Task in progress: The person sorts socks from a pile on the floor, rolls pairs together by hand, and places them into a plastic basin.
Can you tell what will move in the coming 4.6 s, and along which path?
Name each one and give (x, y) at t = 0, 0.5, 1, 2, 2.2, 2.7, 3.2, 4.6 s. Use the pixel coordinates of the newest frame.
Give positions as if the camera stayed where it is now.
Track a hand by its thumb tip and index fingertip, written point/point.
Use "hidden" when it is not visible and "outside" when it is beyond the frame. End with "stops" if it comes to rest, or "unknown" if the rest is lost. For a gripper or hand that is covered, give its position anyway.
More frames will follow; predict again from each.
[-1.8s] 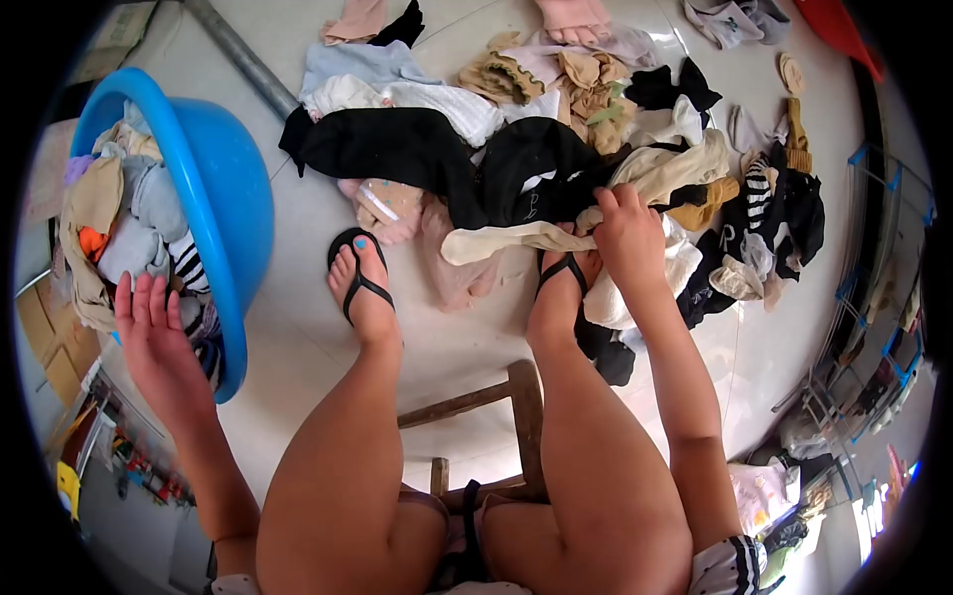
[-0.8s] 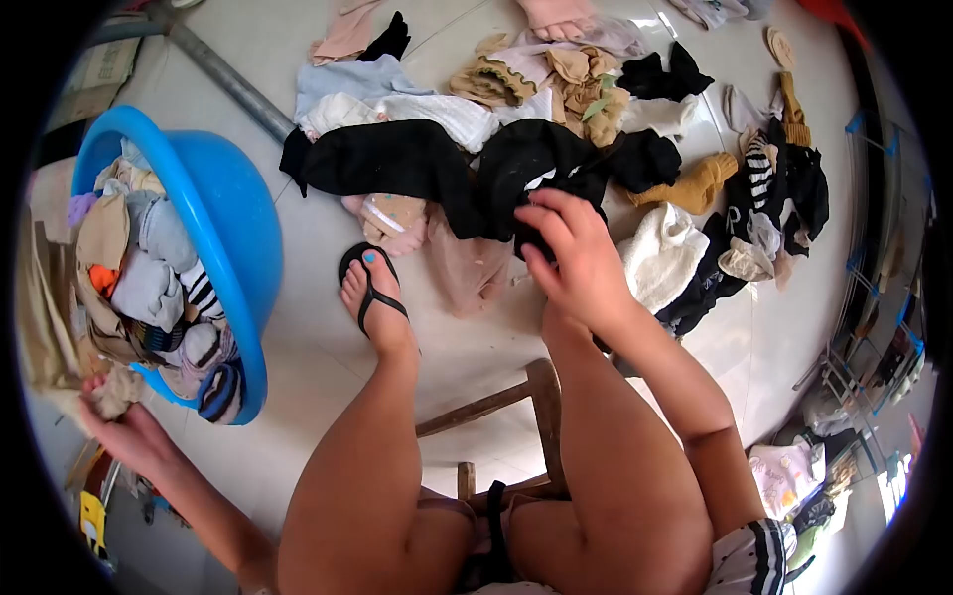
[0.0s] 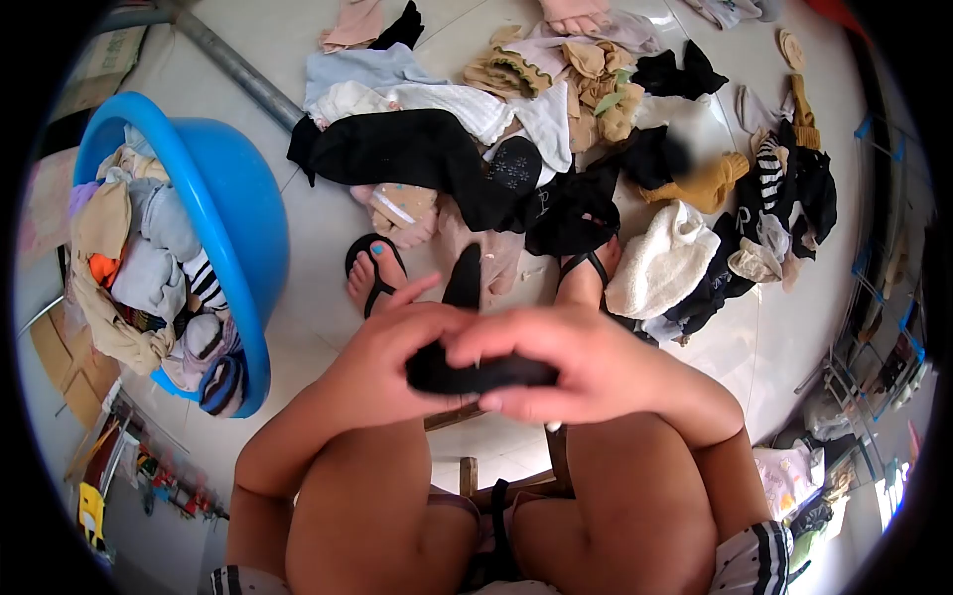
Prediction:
black ankle sock with striped cuff: (474, 364) (436, 290) (356, 287) (500, 162) (496, 170) stops
black patterned sock pair: (747, 215) (747, 215) (747, 215) (747, 215) (747, 215) (747, 215) (747, 215) (777, 210)
left hand: (470, 394)/(474, 305) (414, 364)/(421, 312) (363, 311)/(369, 294) (514, 219)/(507, 160) (470, 236)/(445, 190) (473, 257)/(432, 213) (522, 269)/(520, 218) (621, 323)/(623, 214)
right hand: (499, 392)/(468, 347) (521, 225)/(509, 223) (608, 209)/(602, 171) (735, 351)/(731, 339) (704, 291)/(725, 281) (719, 272)/(748, 276) (697, 266)/(707, 257) (823, 256)/(810, 217)

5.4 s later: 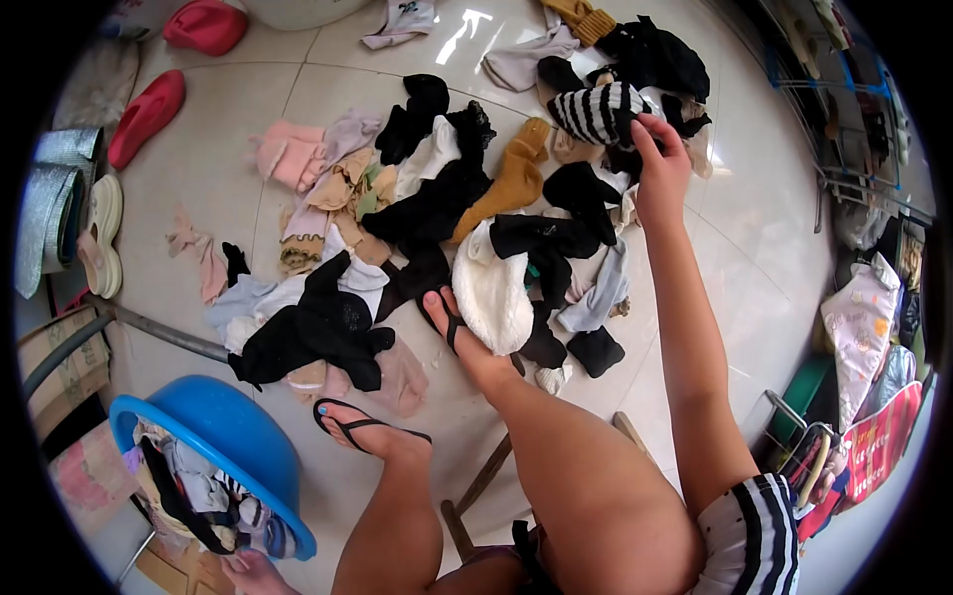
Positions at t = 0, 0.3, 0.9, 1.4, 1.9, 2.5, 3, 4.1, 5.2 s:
black patterned sock pair: (186, 506) (215, 498) stops
black and white striped socks: (599, 113) (454, 266) (146, 549) hidden hidden hidden hidden hidden hidden
thin black sock: (563, 77) (563, 77) (580, 95) (447, 237) (359, 373) (345, 416) (315, 434) (252, 427) (330, 374)
long black sock: (276, 345) (276, 345) (276, 345) (276, 345) (276, 345) (276, 345) (276, 345) (302, 357) (351, 329)
long black lace-trimmed sock: (427, 205) (427, 205) (427, 205) (427, 205) (427, 205) (427, 205) (387, 184) (381, 161) (381, 161)
left hand: (218, 554)/(218, 544) (338, 446)/(287, 409) (172, 547)/(165, 548) (387, 443)/(369, 394) (355, 397)/(345, 358) (371, 463)/(361, 440) (329, 434)/(343, 425) (287, 426)/(288, 393) (290, 401)/(317, 357)
right hand: (634, 130)/(634, 120) (481, 300)/(453, 265) (600, 151)/(605, 134) (500, 272)/(478, 207) (476, 310)/(459, 278) (426, 282)/(418, 257) (379, 178)/(371, 152) (297, 414)/(287, 398) (347, 320)/(347, 323)

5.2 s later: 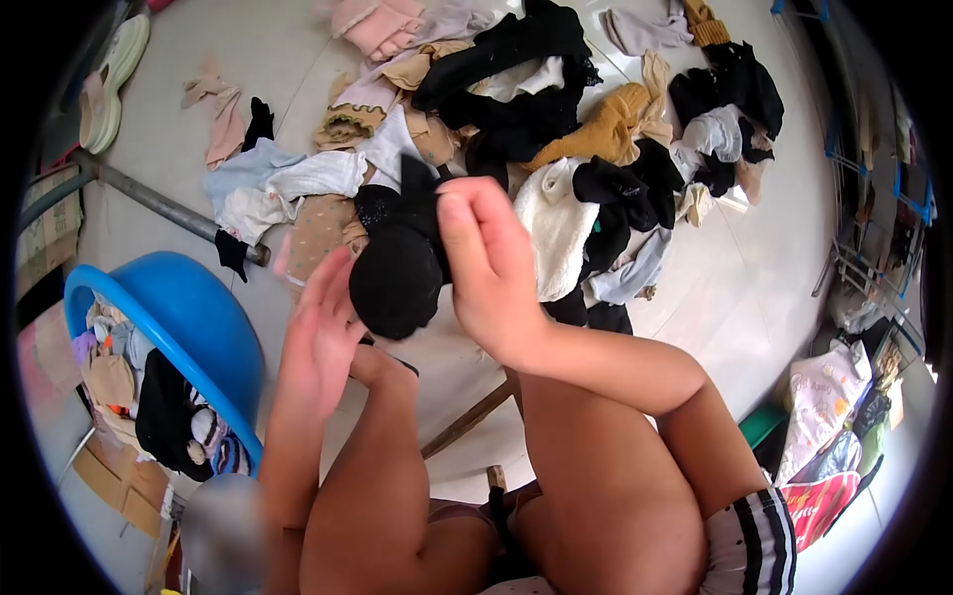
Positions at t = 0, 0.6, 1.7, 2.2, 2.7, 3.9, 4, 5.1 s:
thin black sock: (399, 268) (155, 467) (165, 469) stops
long black sock: (410, 223) (154, 467) hidden hidden hidden hidden hidden hidden
white sock with black cuff and heel: (715, 137) (715, 137) (696, 148) (381, 324) (398, 356) (401, 338) (404, 338) (403, 318)
white crew sock: (390, 146) (390, 146) (390, 146) (390, 146) (390, 146) (555, 30) (558, 3) (558, 3)
off-white ankle sock: (521, 80) (521, 80) (521, 80) (521, 80) (521, 80) (521, 80) (521, 80) (570, 90)
left hand: (314, 296)/(350, 249) (165, 481)/(161, 482) (292, 398)/(274, 379) (335, 304)/(391, 300) (379, 351)/(383, 354) (396, 360)/(401, 346) (398, 359)/(403, 344) (398, 332)/(404, 303)
right hand: (442, 204)/(432, 209) (750, 463)/(770, 433) (704, 157)/(708, 146) (451, 334)/(451, 315) (365, 298)/(348, 272) (636, 41)/(620, 25) (628, 51)/(623, 43) (587, 100)/(590, 87)

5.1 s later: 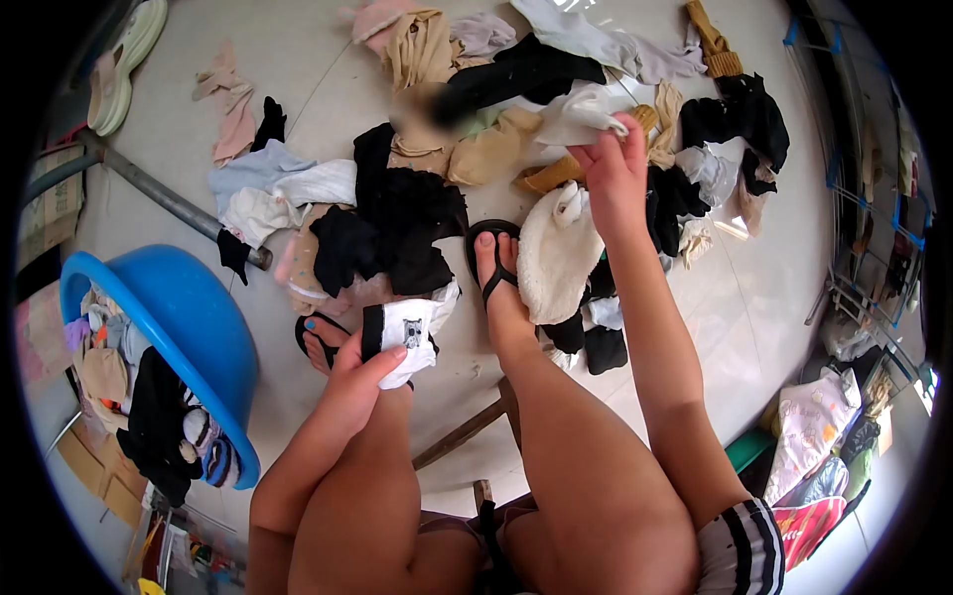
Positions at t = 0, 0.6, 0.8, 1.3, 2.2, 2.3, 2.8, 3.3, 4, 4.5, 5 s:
white sock with black cuff and heel: (405, 335) (411, 327) (406, 317) (441, 236) (426, 250) (417, 232) (410, 224) stops
off-white ankle sock: (584, 116) (393, 105) stops
pale lilac sock: (667, 59) (667, 59) (667, 59) (668, 31) (570, 65) (570, 65) (570, 65) (535, 18) (393, 284) (390, 246) (413, 369)
pale lilac sock with teal motif: outside outside outside outside outside outside outside (537, 16) (474, 219) (396, 238) (416, 363)
left hand: (401, 350)/(407, 321) (414, 353)/(419, 323) (406, 336)/(408, 303) (440, 210)/(442, 193) (404, 229)/(403, 209) (379, 218)/(356, 174) (354, 234)/(325, 179) (349, 300)/(325, 246) (378, 310)/(376, 275) (421, 332)/(400, 286) (388, 403)/(433, 388)
right hand: (602, 130)/(606, 117) (568, 134)/(564, 100) (653, 111)/(655, 92) (630, 40)/(623, 34) outside outside outside (507, 56)/(523, 37) (548, 211)/(519, 195) (419, 300)/(402, 281) (382, 289)/(363, 296)

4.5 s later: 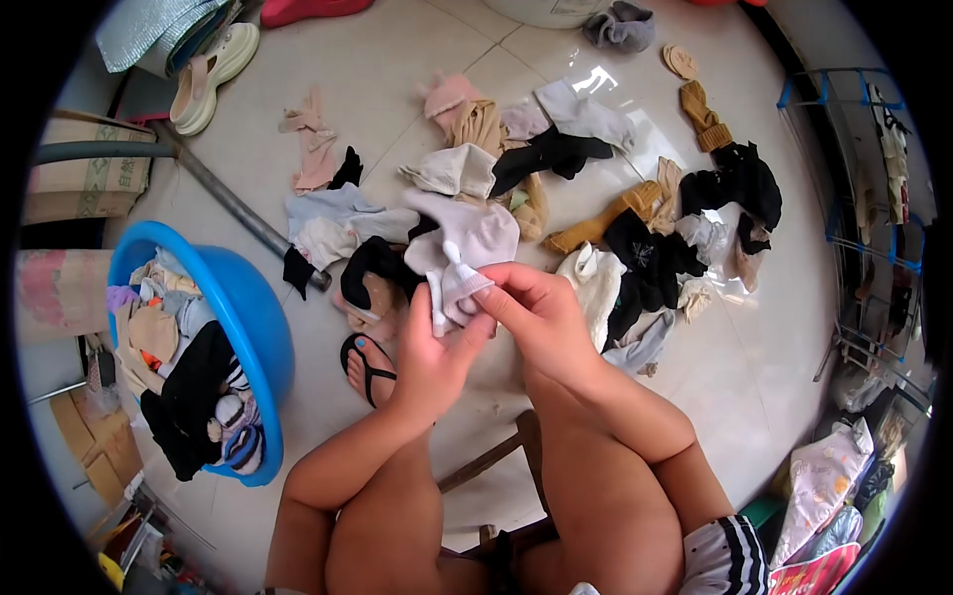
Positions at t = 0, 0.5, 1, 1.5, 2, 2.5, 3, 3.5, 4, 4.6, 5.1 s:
pale lilac sock: (462, 260) (465, 352) (468, 313) (255, 349) (174, 277) stops
pale lilac sock with teal motif: (462, 260) (465, 353) (468, 314) (255, 350) (174, 277) stops
fluffy white sock: (593, 290) (593, 290) (593, 290) (593, 290) (584, 296) (672, 224) (617, 178) stops
black ankle sock pair: hidden hidden hidden hidden hidden (583, 359) (593, 360) (616, 336) (507, 340) (494, 364) (486, 332)
left hand: (481, 313)/(467, 285) (448, 365)/(480, 363) (398, 303)/(433, 296) (214, 392)/(195, 363) (345, 435)/(341, 425) (449, 370)/(447, 362) (436, 403)/(435, 396) (412, 476)/(428, 449) (515, 373)/(505, 330) (475, 394)/(478, 359) (451, 364)/(470, 320)
right hand: (482, 291)/(469, 281) (455, 285)/(440, 290) (493, 268)/(488, 267) (474, 311)/(469, 300) (569, 316)/(581, 276) (682, 240)/(698, 220) (586, 402)/(604, 374) (624, 369)/(634, 315) (519, 364)/(546, 354) (548, 353)/(553, 346) (515, 368)/(522, 350)

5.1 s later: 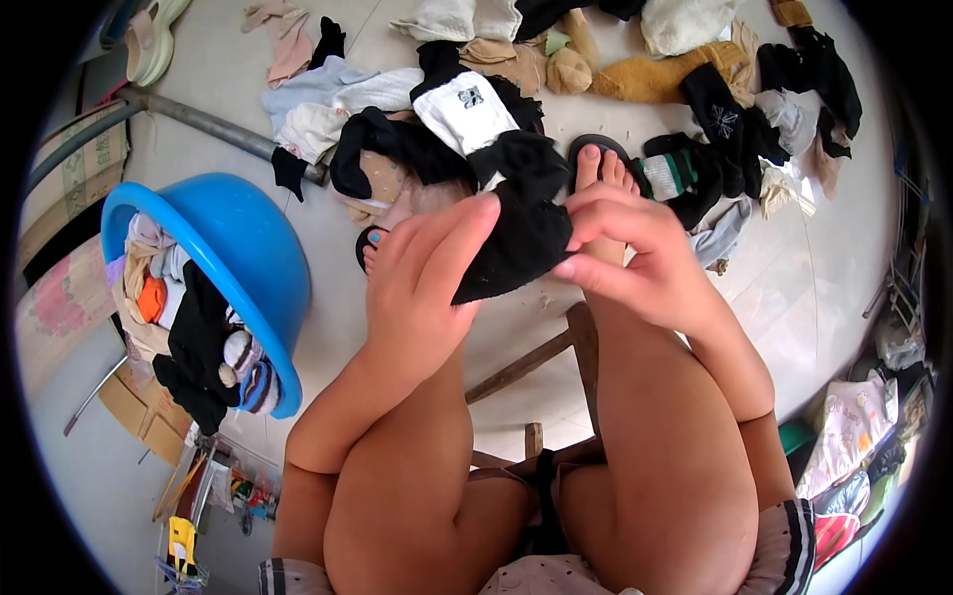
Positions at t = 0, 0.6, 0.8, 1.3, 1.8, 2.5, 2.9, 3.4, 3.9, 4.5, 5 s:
black ankle sock pair: (518, 223) (504, 277) (527, 300) (517, 280) (510, 250) (202, 316) (166, 232) (165, 263) stops
short black sock pair: hidden hidden hidden hidden hidden hidden hidden hidden (690, 257) (616, 143) (549, 241)
left hand: (472, 268)/(493, 204) (472, 288)/(485, 282) (493, 297)/(504, 288) (462, 277)/(451, 258) (509, 293)/(489, 242) (225, 339)/(201, 328) (175, 248)/(156, 249) (249, 307)/(216, 284) (386, 296)/(387, 262) (442, 306)/(451, 271) (497, 295)/(460, 212)
right hand: (567, 278)/(577, 249) (597, 268)/(582, 248) (577, 306)/(547, 253) (625, 232)/(614, 216) (565, 266)/(582, 233) (576, 232)/(581, 233) (585, 225)/(584, 222) (602, 210)/(609, 196) (726, 260)/(731, 262) (653, 175)/(677, 149) (597, 258)/(586, 192)

